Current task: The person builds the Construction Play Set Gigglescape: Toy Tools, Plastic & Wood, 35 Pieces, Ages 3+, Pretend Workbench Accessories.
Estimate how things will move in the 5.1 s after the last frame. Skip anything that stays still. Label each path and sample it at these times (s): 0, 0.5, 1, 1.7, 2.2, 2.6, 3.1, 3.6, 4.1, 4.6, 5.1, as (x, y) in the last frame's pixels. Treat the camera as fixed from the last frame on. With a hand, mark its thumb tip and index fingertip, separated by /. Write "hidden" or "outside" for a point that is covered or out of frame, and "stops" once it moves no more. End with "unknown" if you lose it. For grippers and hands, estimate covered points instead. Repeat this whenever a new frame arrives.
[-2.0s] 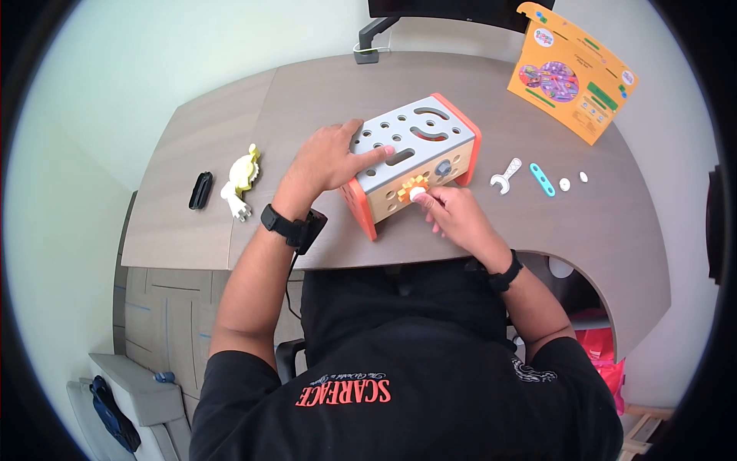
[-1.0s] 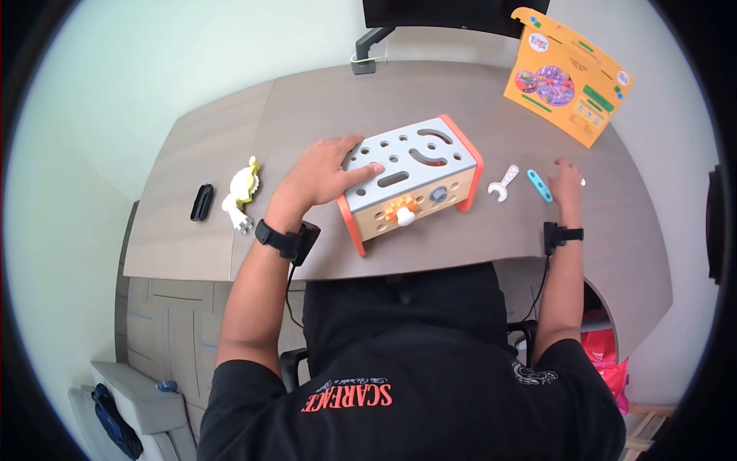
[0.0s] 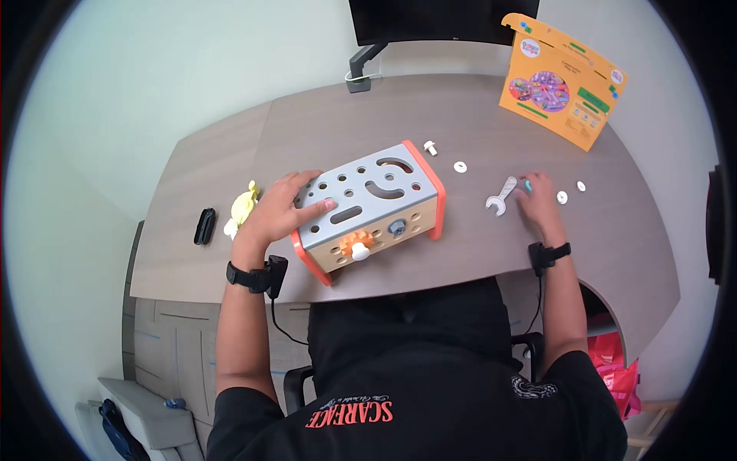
wooden toy workbench: (368, 207) (365, 208) (375, 198) (354, 201) (354, 201) (354, 201) (358, 202) (339, 199) (330, 210) (348, 205) (356, 202)
white plastic bolt: (360, 251) (370, 245) (400, 214) (406, 209) (411, 204) (411, 204) (408, 214) (348, 221) (316, 208) (324, 196) (324, 198)
white plastic bolt: (431, 148) (437, 142) (442, 137) (337, 251) (311, 238) (307, 225) (304, 218) (316, 221) (331, 225) (348, 228) (353, 225)
left hand: (333, 205)/(320, 177) (333, 204)/(313, 180) (340, 172)/(326, 171) (351, 241)/(351, 215) (323, 237)/(318, 225) (318, 225)/(313, 216) (363, 260)/(308, 207) (342, 255)/(336, 212) (329, 257)/(348, 215) (332, 247)/(371, 224) (338, 249)/(370, 224)
right hand: (518, 192)/(521, 174) (423, 157)/(421, 146) (447, 131)/(446, 120) (379, 229)/(371, 206) (390, 217)/(386, 197) (452, 177)/(452, 151) (443, 183)/(442, 166) (448, 196)/(441, 157) (446, 191)/(441, 150) (460, 161)/(447, 140) (466, 155)/(472, 121)

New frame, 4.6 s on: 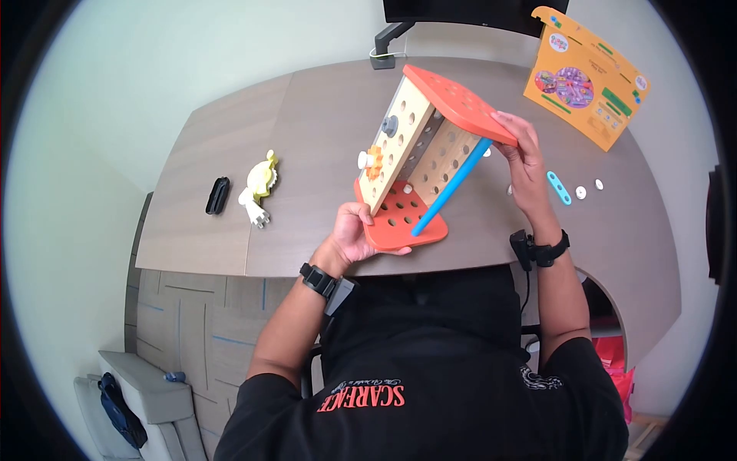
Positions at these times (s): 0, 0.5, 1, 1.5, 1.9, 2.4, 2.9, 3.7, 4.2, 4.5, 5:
wooden toy workbench: (426, 156) (433, 153) (432, 155) (427, 154) (429, 153) (426, 153) (427, 155) (426, 156) (423, 155) (423, 154) (368, 110)
white plastic bolt: (365, 160) (365, 162) (365, 162) (364, 161) (363, 162) (363, 161) (363, 162) (364, 163) (360, 167) (360, 165) (306, 141)
white plastic nut: (486, 152) (486, 152) (486, 155) (471, 182) (417, 186) (408, 186) (409, 187) (409, 189) hidden hidden hidden
left hand: (364, 218)/(405, 197) (372, 219)/(403, 197) (387, 221)/(400, 207) (387, 211)/(397, 212) (387, 216)/(396, 219) (387, 216)/(396, 217) (388, 218)/(396, 219) (389, 219)/(397, 219) (386, 219)/(393, 221) (388, 217)/(398, 215) (337, 174)/(333, 155)
right hand: (505, 137)/(494, 115) (510, 132)/(516, 100) (490, 156)/(483, 151) (476, 189)/(473, 177) (420, 192)/(414, 184) (415, 188)/(411, 184) (409, 184)/(414, 185) (416, 190)/(409, 184) (408, 185)/(404, 176) (413, 193)/(400, 184) (515, 156)/(505, 112)

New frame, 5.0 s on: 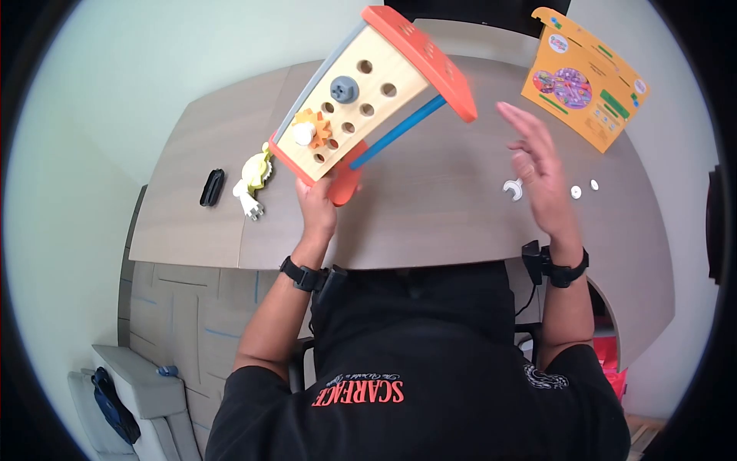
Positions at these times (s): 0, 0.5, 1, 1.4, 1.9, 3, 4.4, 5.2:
wooden toy workbench: (366, 104) (388, 128) (403, 148) (413, 153) (412, 158) (412, 164) (422, 165) (419, 163)
white plastic bolt: (303, 134) (371, 164) (406, 179) (423, 189) (413, 196) (417, 201) stops
white plastic bolt: hidden hidden (326, 148) (338, 160) (333, 157) hidden hidden hidden
white plastic nut: (576, 191) (576, 191) (576, 191) (576, 191) (576, 191) (579, 189) (468, 133) (470, 136)
left hand: (333, 167)/(330, 148) (341, 189)/(332, 158) (364, 212)/(335, 163) (386, 227)/(344, 170) (371, 228)/(344, 173) (370, 146)/(348, 117) (410, 186)/(378, 128) (411, 188)/(379, 127)
right hand: (513, 153)/(503, 109) (468, 175)/(476, 127) (471, 184)/(473, 151) (479, 186)/(478, 145) (471, 195)/(475, 153) (576, 189)/(579, 182) (462, 134)/(482, 130) (481, 132)/(464, 129)

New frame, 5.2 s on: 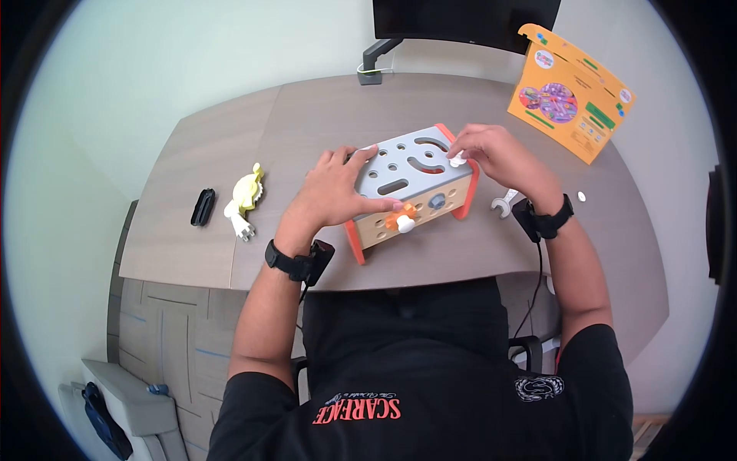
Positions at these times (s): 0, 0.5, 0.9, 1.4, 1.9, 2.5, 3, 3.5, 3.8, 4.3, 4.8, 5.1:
yellow toy circular saw: (245, 199) (245, 199) (245, 199) (245, 199) (245, 199) (245, 199) (245, 199) (245, 199) (245, 199) (245, 199) (243, 195) (244, 170)
left hand: (400, 211)/(368, 151) (399, 211)/(368, 152) (399, 211)/(367, 151) (398, 209)/(367, 151) (397, 210)/(365, 149) (399, 209)/(362, 146) (354, 167)/(351, 146) (341, 184)/(325, 153) (352, 202)/(320, 161) (254, 210)/(220, 213) (242, 213)/(226, 203) (246, 190)/(229, 178)
right hand: (468, 155)/(452, 152) (456, 151)/(471, 148) (457, 154)/(458, 149) (458, 143)/(462, 142) (460, 157)/(448, 151) (450, 152)/(446, 127) (468, 134)/(463, 147) (449, 163)/(459, 129) (437, 166)/(468, 122) (435, 150)/(469, 128) (435, 151)/(464, 133) (437, 151)/(459, 144)

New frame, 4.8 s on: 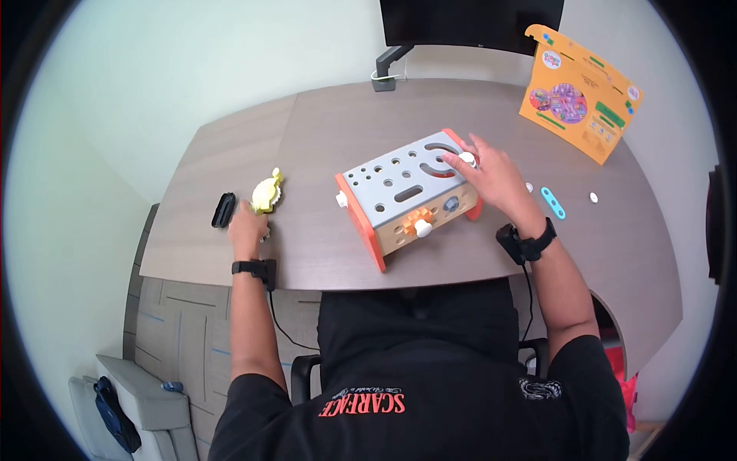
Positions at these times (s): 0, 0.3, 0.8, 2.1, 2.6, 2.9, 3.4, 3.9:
yellow toy circular saw: (264, 199) (264, 177) (310, 117) (351, 137) (365, 158) stops
teal three-hole strip: (553, 203) (553, 203) (553, 203) (553, 203) (551, 202) (550, 202) (539, 171) (375, 200)
left hand: (263, 217)/(247, 207) (267, 194)/(250, 183) (331, 138)/(312, 112) (347, 152)/(337, 119) (353, 169)/(346, 139) (353, 169)/(345, 134) (349, 171)/(351, 130) (336, 170)/(350, 130)
right hand: (445, 157)/(474, 139) (447, 157)/(469, 149) (446, 162)/(467, 146) (445, 167)/(465, 142) (518, 157)/(523, 144) (553, 207)/(557, 196) (544, 188)/(552, 179) (387, 212)/(383, 187)

